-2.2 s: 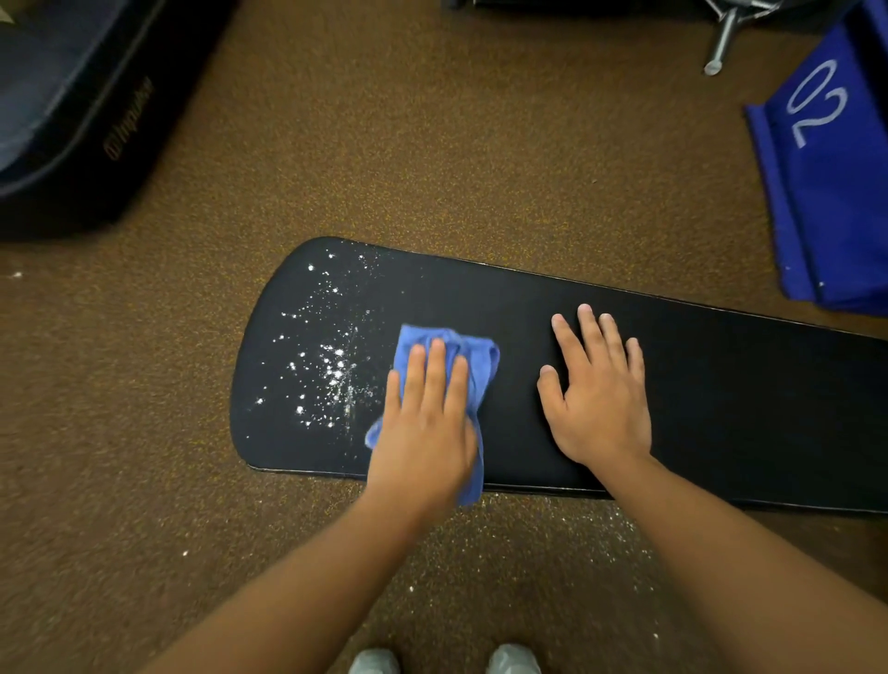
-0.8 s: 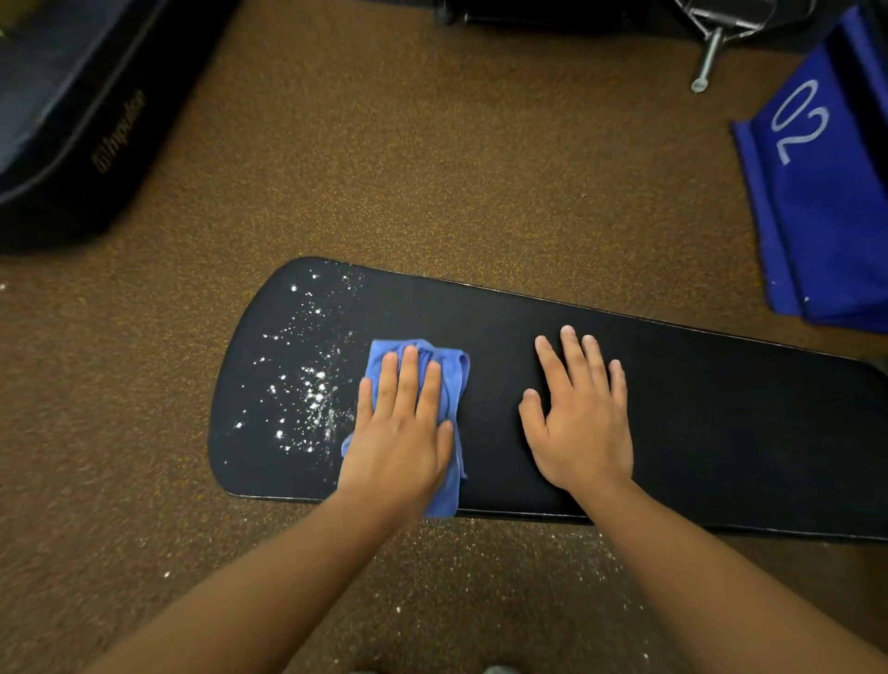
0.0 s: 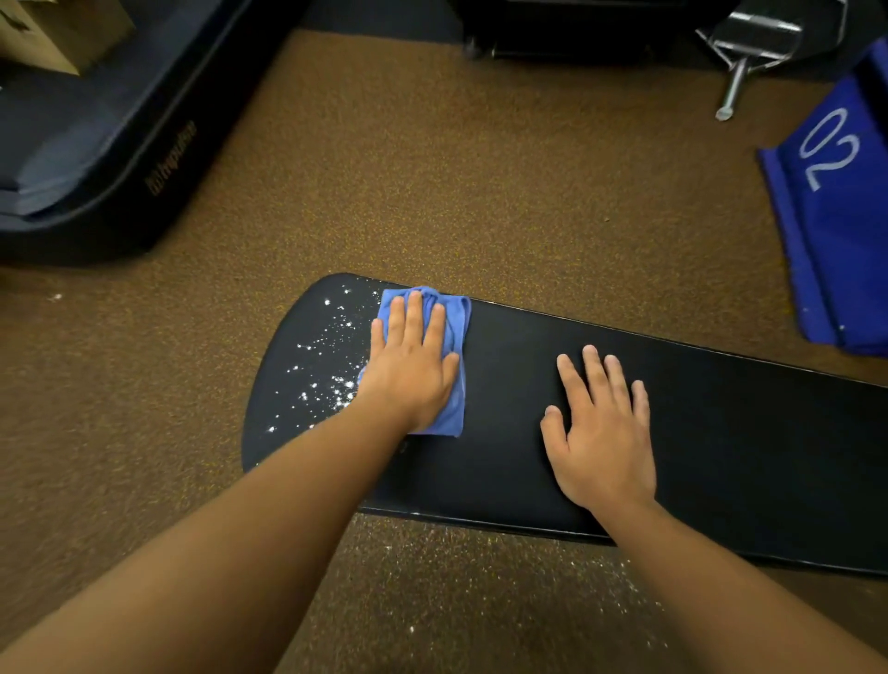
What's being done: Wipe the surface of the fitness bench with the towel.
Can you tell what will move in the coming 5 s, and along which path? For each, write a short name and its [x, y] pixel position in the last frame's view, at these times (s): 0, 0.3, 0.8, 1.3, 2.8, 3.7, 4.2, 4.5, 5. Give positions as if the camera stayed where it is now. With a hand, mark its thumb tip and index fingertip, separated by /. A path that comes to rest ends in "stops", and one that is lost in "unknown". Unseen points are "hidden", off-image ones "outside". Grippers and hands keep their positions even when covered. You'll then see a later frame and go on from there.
blue towel: [420, 363] [414, 364] [411, 366] [385, 363] [379, 335] [377, 342] [380, 340] [346, 390] [325, 433]
left hand: [450, 357]/[432, 310] [399, 342]/[386, 288] [303, 320]/[303, 287] [299, 319]/[309, 291] [297, 322]/[305, 292] [296, 323]/[306, 294] [285, 324]/[297, 301] [289, 329]/[308, 314] [293, 331]/[311, 316]
right hand: [555, 405]/[569, 357] [547, 398]/[567, 358] [370, 354]/[406, 310] [358, 344]/[389, 304] [356, 319]/[387, 278] [356, 322]/[382, 279] [352, 318]/[380, 277] [325, 379]/[343, 331] [299, 414]/[324, 360]

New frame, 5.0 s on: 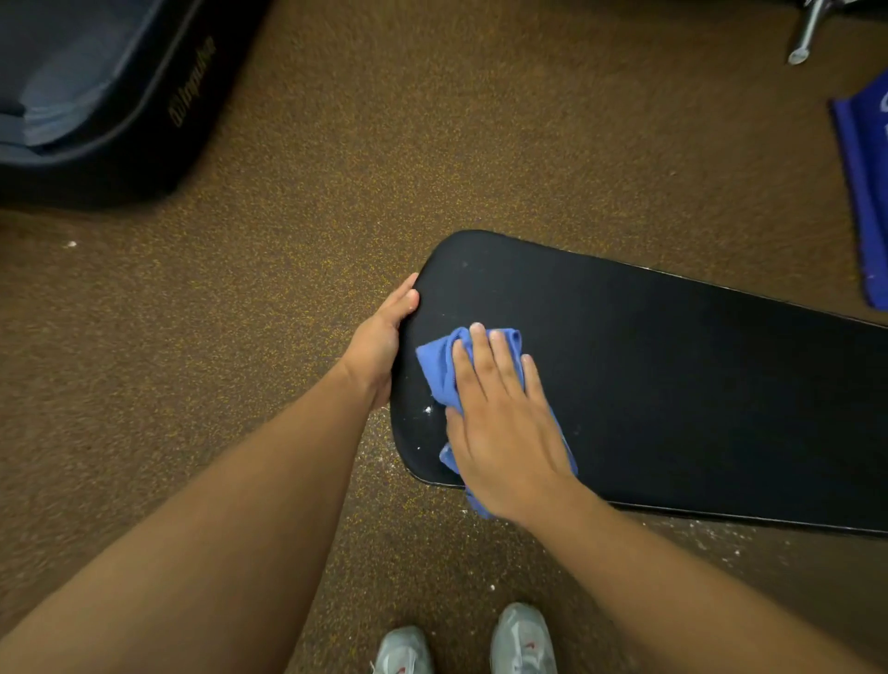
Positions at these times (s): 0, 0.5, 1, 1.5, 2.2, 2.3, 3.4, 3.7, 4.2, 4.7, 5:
blue towel: [490, 414] [492, 412] [500, 406] [496, 390] [519, 476] [591, 453] [454, 329] [496, 301] [504, 314] [497, 373] [464, 429]
left hand: [420, 296]/[429, 278] [419, 295]/[427, 278] [416, 296]/[429, 278] [419, 294]/[427, 281] [418, 295]/[429, 280] [417, 293]/[429, 278] [417, 294]/[442, 295] [418, 295]/[435, 291] [418, 294]/[437, 287] [416, 297]/[425, 297] [427, 333]/[413, 300]
right hand: [460, 392]/[476, 331] [472, 398]/[484, 340] [470, 369]/[488, 312] [463, 361]/[495, 308] [513, 481]/[535, 411] [566, 442]/[604, 390] [435, 334]/[445, 277] [481, 277]/[509, 228] [469, 304]/[499, 250] [465, 356]/[491, 296] [441, 490]/[440, 381]

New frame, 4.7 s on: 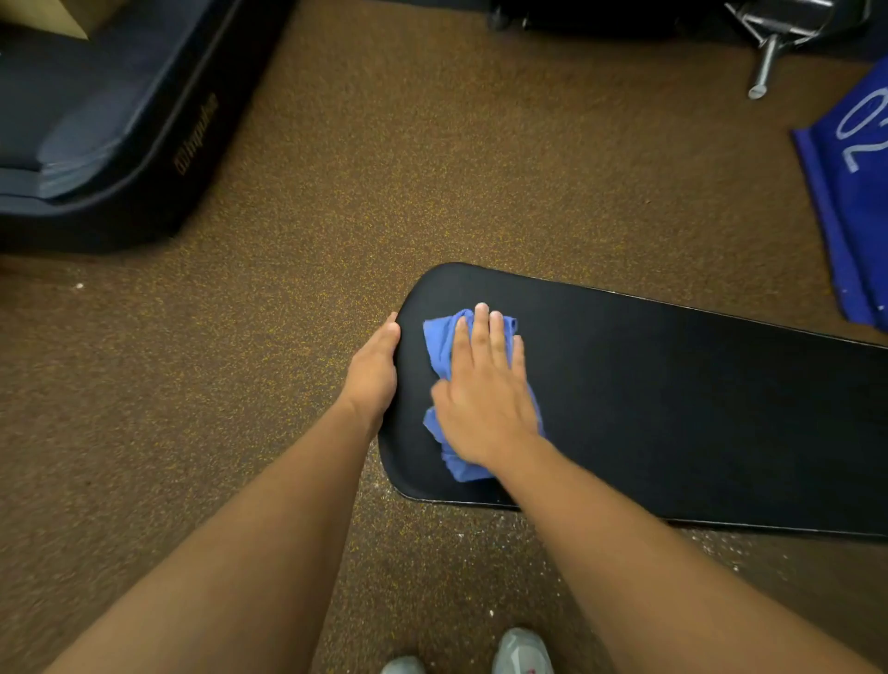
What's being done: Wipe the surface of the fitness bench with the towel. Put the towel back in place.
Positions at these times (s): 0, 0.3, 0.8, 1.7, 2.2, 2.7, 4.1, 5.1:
blue towel: [477, 393] [447, 447] [531, 449] hidden hidden hidden outside outside
left hand: [401, 325]/[411, 324] [411, 358]/[399, 328] [464, 441]/[496, 400] unknown
right hand: [446, 378]/[470, 322] [427, 506]/[423, 403] [543, 437]/[501, 427] unknown

